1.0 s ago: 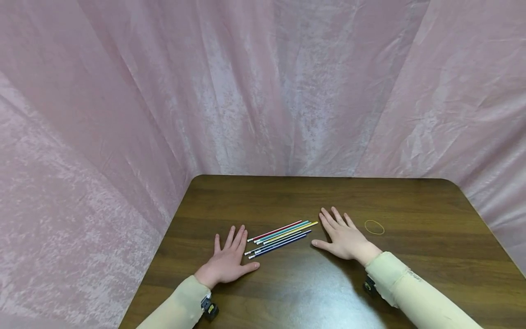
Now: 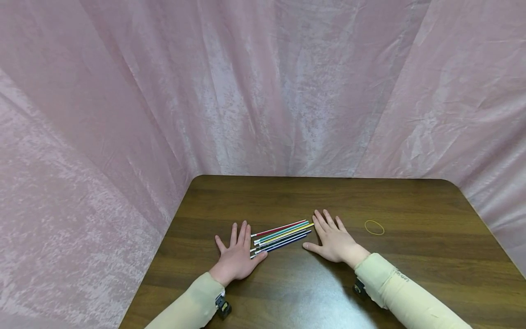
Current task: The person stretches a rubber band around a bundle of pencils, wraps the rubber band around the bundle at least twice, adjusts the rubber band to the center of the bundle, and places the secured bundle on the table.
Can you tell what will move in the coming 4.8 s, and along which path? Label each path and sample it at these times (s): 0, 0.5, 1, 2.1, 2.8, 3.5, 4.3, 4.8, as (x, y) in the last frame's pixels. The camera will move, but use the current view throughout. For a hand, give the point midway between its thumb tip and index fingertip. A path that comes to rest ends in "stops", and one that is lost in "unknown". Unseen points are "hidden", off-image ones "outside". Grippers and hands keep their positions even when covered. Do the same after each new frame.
right hand: (305, 229) (305, 230) (305, 227) (302, 228) (300, 229) (301, 228) (298, 229) (293, 232)

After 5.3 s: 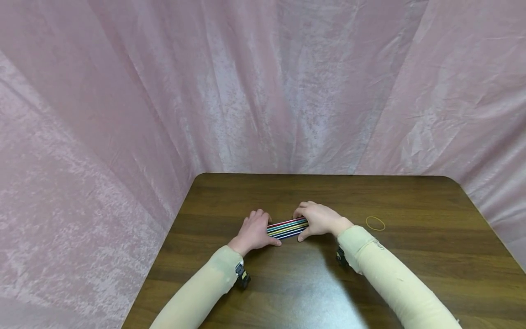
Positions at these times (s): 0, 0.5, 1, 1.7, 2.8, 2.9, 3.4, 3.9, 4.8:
bundle of colored pencils: (286, 228) (286, 230) (286, 232) (287, 233) (287, 234) (287, 234) (287, 232) (286, 231) (290, 210)
left hand: (273, 233) (274, 234) (274, 235) (274, 237) (273, 239) (273, 239) (273, 238) (273, 236) (274, 209)
right hand: (294, 229) (294, 230) (296, 231) (297, 232) (297, 233) (297, 234) (297, 233) (297, 231) (300, 214)

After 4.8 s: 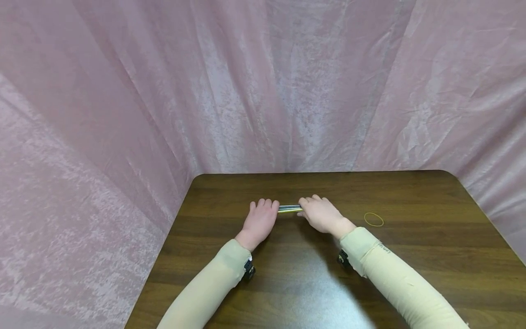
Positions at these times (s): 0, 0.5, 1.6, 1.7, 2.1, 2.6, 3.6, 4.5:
right hand: (298, 213) (298, 211) (311, 211) (311, 210) (311, 210) (311, 210) (312, 209) (314, 205)

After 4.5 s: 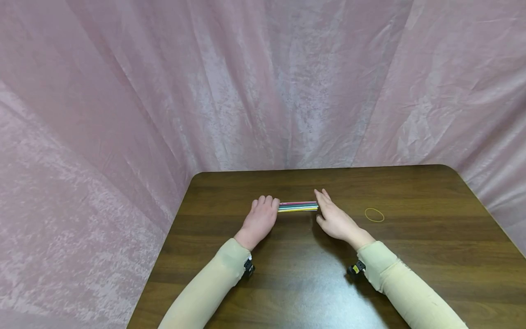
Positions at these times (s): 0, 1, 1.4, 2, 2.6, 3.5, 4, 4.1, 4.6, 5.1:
bundle of colored pencils: (288, 207) (289, 207) (289, 208) (280, 209) (272, 215) (267, 216) stops
left hand: (272, 206) (272, 206) (273, 207) (265, 210) (259, 215) (254, 217) stops
right hand: (314, 202) (314, 205) (316, 205) (331, 204) (358, 203) (375, 220) stops

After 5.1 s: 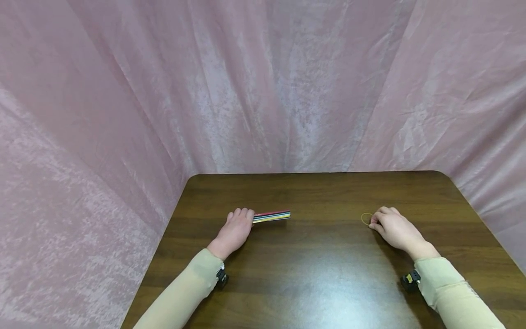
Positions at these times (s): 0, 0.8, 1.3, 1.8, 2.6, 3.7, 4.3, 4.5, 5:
bundle of colored pencils: (262, 218) (279, 220) (291, 217) (291, 216) (290, 212) (291, 211) (284, 206) (281, 205) (276, 197)
yellow rubber band: (367, 219) (342, 215) (324, 212) (317, 210) (314, 208) (297, 212) (292, 211) (288, 214) (286, 206)
left hand: (249, 219) (267, 223) (275, 217) (275, 216) (278, 216) (279, 218) (273, 214) (270, 213) (266, 207)
right hand: (368, 226) (341, 214) (325, 210) (318, 210) (315, 212) (291, 223) (292, 234) (288, 237) (283, 211)

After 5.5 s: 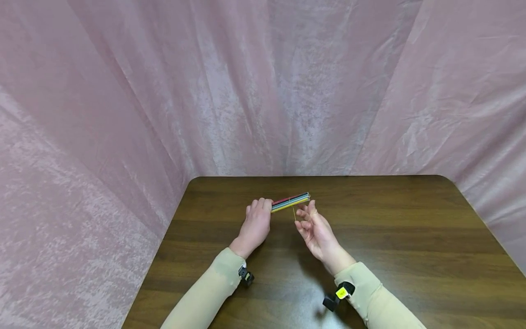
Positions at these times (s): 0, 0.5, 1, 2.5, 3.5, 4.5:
bundle of colored pencils: (282, 204) (278, 211) (286, 215) (273, 207) (274, 201) (277, 215)
right hand: (303, 202) (298, 202) (287, 213) (288, 235) (296, 200) (285, 214)

